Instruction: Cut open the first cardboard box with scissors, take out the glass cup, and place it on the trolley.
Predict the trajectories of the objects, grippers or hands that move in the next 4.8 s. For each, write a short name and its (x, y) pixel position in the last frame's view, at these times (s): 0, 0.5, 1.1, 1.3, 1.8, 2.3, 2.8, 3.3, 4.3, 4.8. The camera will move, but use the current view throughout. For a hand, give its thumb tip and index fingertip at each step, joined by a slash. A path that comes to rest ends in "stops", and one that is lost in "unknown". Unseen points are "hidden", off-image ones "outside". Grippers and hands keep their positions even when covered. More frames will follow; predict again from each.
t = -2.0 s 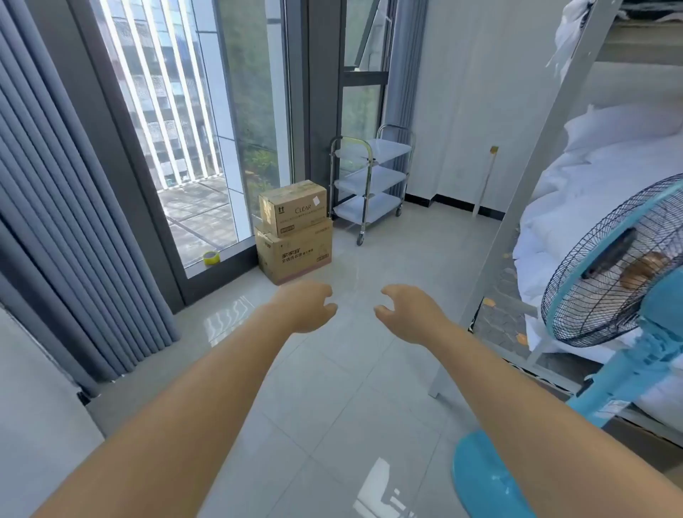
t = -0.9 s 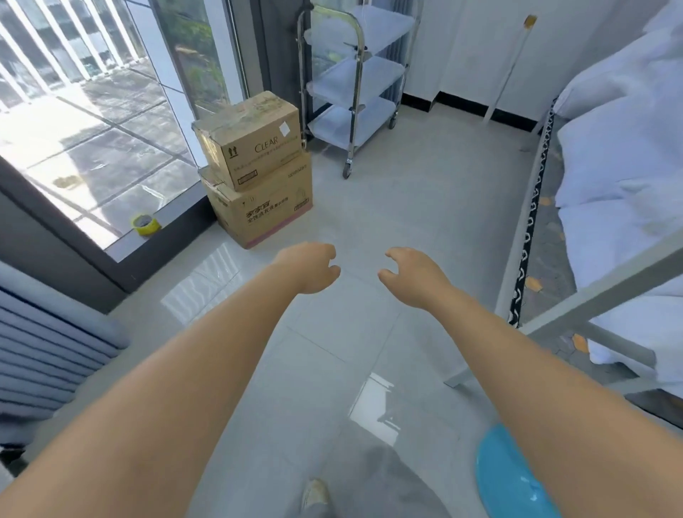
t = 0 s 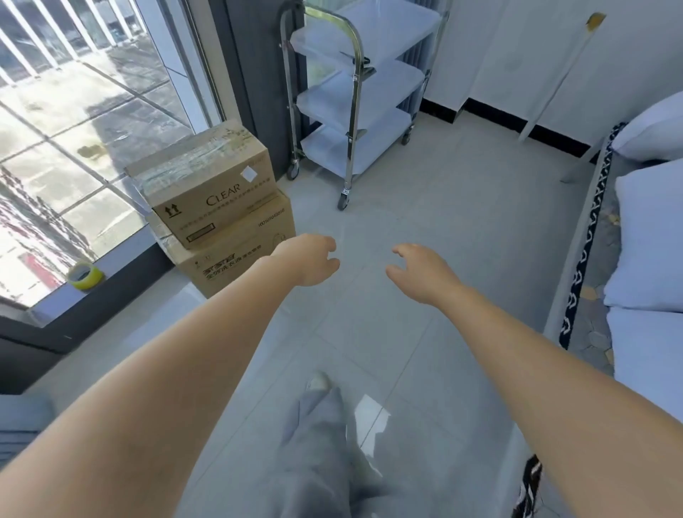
black-handled scissors: (364, 66) (364, 66) (364, 66) (364, 66) (364, 66) (356, 64) (355, 71) outside (232, 105) (187, 143)
left hand: (335, 254)/(332, 240) (353, 124)/(348, 127) (389, 72)/(385, 74) (388, 59)/(382, 65) (359, 23)/(356, 30) (346, 14)/(343, 21) (345, 16)/(342, 22) (340, 5)/(337, 11) (234, 90)/(243, 105) (175, 132)/(182, 134)
right hand: (389, 263)/(394, 247) (388, 134)/(392, 129) (418, 72)/(417, 73) (417, 57)/(415, 60) (382, 41)/(381, 49) (360, 50)/(363, 52) (357, 60)/(362, 54) outside (237, 98)/(237, 96) (205, 131)/(198, 127)

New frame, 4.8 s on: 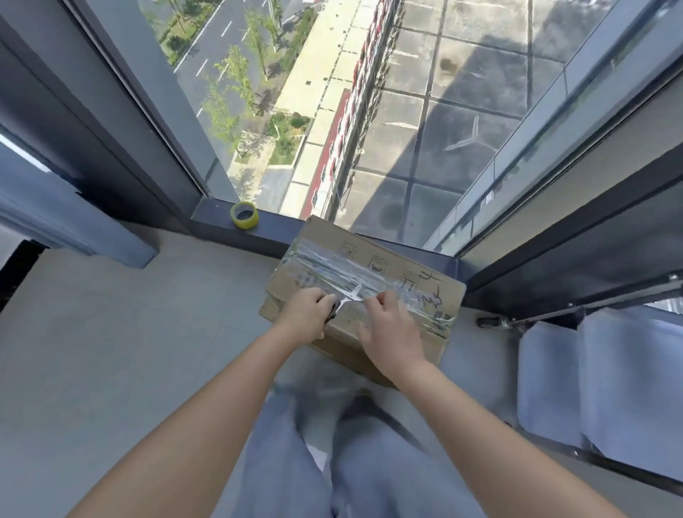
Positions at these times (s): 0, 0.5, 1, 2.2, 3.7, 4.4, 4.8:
black-handled scissors: (344, 300) (289, 262) (305, 235) (297, 239) (288, 252) (309, 259) (307, 249)
left hand: (330, 296)/(326, 315) (267, 238)/(269, 252) (269, 272)/(280, 268) (255, 272)/(265, 278) (271, 281)/(274, 283) (279, 267)/(285, 257) (300, 267)/(287, 262)
right hand: (364, 328)/(367, 311) (321, 296)/(314, 282) (305, 250)/(306, 251) (281, 263)/(298, 256) (273, 273)/(292, 260) (301, 274)/(302, 276) (314, 259)/(314, 261)

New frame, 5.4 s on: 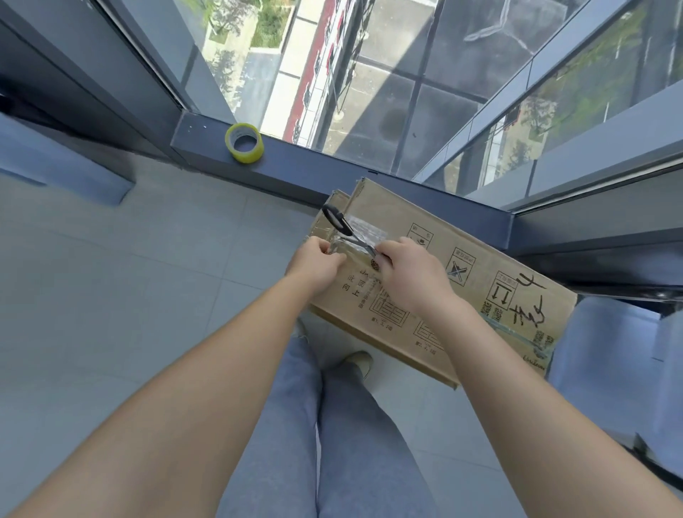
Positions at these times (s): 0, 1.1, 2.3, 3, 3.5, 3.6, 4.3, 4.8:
black-handled scissors: (352, 235) (352, 243) (472, 311) (548, 352) (566, 370) (601, 388) (588, 353) (568, 358)
left hand: (343, 251)/(333, 251) (333, 244)/(333, 250) (455, 354)/(440, 301) (512, 383)/(515, 330) (523, 387)/(527, 333) (525, 388)/(528, 333) (531, 357)/(545, 316) (526, 357)/(540, 315)
right hand: (379, 247)/(375, 258) (397, 263)/(386, 265) (516, 334)/(503, 323) (604, 388)/(582, 369) (616, 418)/(608, 406) (637, 418)/(623, 412) (584, 374)/(573, 375) (568, 387)/(551, 387)

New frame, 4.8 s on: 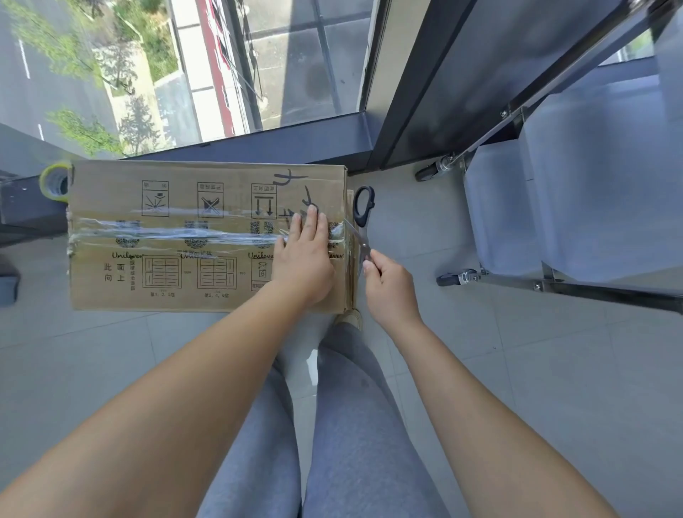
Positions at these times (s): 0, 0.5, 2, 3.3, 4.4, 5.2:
black-handled scissors: (362, 232) (361, 259) (366, 231) (405, 245) (590, 255) (561, 234)
CLEAR cardboard box: (208, 237) (208, 237) (202, 236) (198, 234) (256, 243) (256, 243)
left hand: (317, 253)/(318, 204) (321, 251)/(319, 203) (329, 224)/(334, 200) (345, 181)/(346, 169) (563, 265)/(576, 283) (484, 256)/(487, 262)
right hand: (370, 260)/(362, 267) (371, 290)/(369, 307) (373, 257)/(363, 257) (412, 271)/(394, 264) (582, 246)/(571, 257) (552, 238)/(555, 247)

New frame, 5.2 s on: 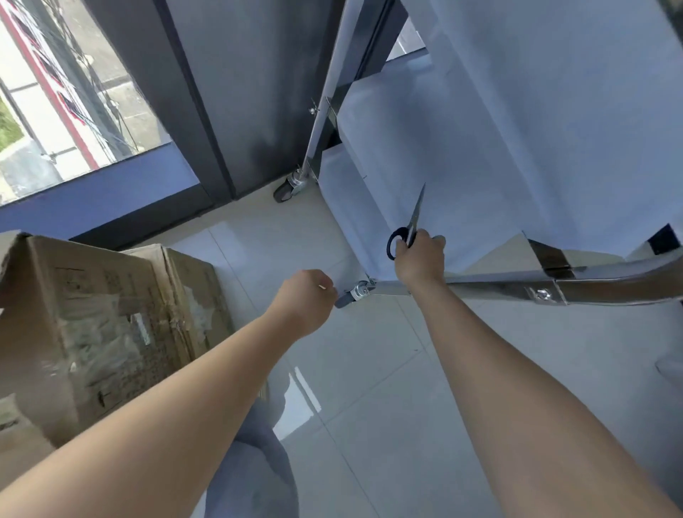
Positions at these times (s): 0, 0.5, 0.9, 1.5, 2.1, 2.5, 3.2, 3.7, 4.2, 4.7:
CLEAR cardboard box: (80, 342) (80, 342) (80, 342) (49, 341) (55, 325) (44, 315) (36, 364) (33, 347) (46, 372) outside
left hand: (327, 285)/(334, 291) (317, 286)/(323, 290) (157, 319)/(179, 313) outside outside outside outside outside outside outside
right hand: (402, 236)/(411, 243) (407, 235)/(437, 217) (180, 312)/(162, 293) outside outside/(50, 504) outside/(30, 473) outside outside outside outside

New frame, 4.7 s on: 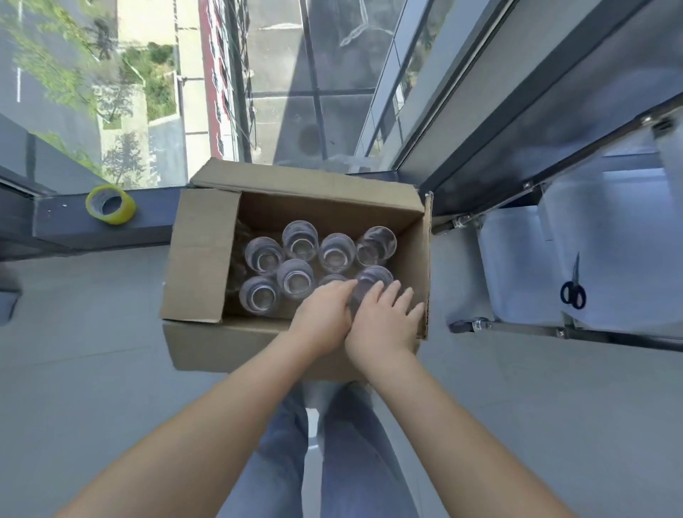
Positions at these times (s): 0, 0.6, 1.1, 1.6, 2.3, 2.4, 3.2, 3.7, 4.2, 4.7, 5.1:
CLEAR cardboard box: (299, 267) (307, 279) (308, 273) (301, 267) stops
clear glass cup: hidden (226, 273) (226, 273) (226, 273) hidden hidden (230, 280) (223, 278) (266, 277) (539, 409) outside
clear glass cup: hidden (232, 236) (232, 236) (232, 236) (232, 236) (232, 236) (232, 236) (228, 222) (348, 268) (613, 449) outside
left hand: (347, 299)/(356, 273) (372, 328)/(379, 297) (230, 302)/(205, 258) (171, 287)/(172, 285) (215, 268)/(202, 239) (216, 270)/(208, 240) (244, 310)/(205, 273) (236, 287)/(199, 252) (292, 307)/(243, 247) (601, 494)/(576, 389) outside
right hand: (363, 308)/(384, 273) (426, 329)/(432, 312) (272, 307)/(275, 295) (219, 296)/(227, 282) (238, 243)/(242, 231) (239, 244)/(241, 232) (234, 243)/(239, 235) (214, 245)/(237, 239) (308, 290)/(359, 241) (587, 482)/(665, 430) outside

